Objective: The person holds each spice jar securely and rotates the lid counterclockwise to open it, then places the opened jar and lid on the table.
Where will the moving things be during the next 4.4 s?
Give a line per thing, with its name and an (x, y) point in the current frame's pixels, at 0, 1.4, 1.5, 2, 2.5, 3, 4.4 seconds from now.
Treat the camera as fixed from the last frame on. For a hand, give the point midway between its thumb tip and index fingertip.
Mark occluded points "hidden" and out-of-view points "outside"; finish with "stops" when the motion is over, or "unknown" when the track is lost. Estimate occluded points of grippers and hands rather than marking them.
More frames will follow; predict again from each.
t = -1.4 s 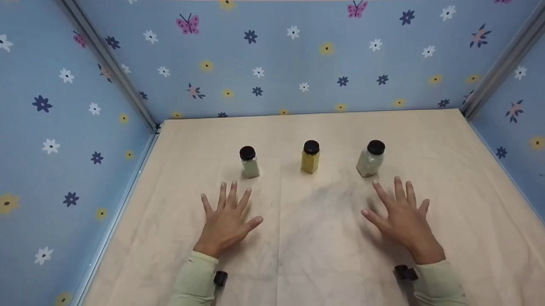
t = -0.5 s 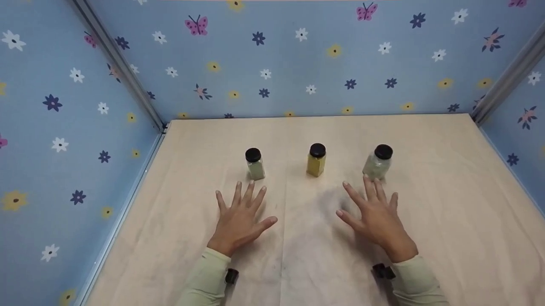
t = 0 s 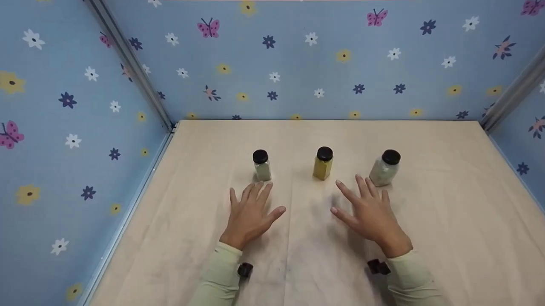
left hand: (271, 192) (253, 171) (252, 170) (246, 163) (252, 159) (254, 159) (257, 166)
right hand: (328, 193) (302, 174) (303, 174) (302, 175) (290, 181) (284, 173) (266, 157)

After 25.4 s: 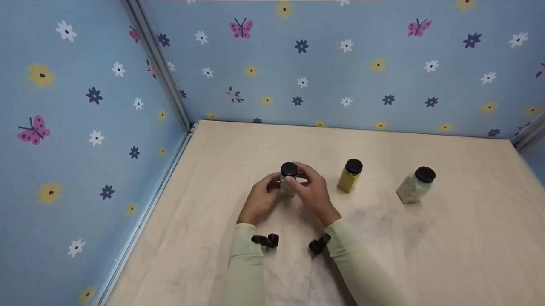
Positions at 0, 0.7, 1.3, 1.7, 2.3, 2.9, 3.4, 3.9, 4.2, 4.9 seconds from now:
black screw lid: (289, 169) (301, 171) (311, 182) (310, 188) (305, 202) (300, 209) (299, 212) (295, 213) (290, 213) (287, 218)
right hand: (283, 166) (296, 169) (305, 179) (303, 186) (298, 198) (292, 206) (292, 209) (287, 211) (283, 211) (279, 212)

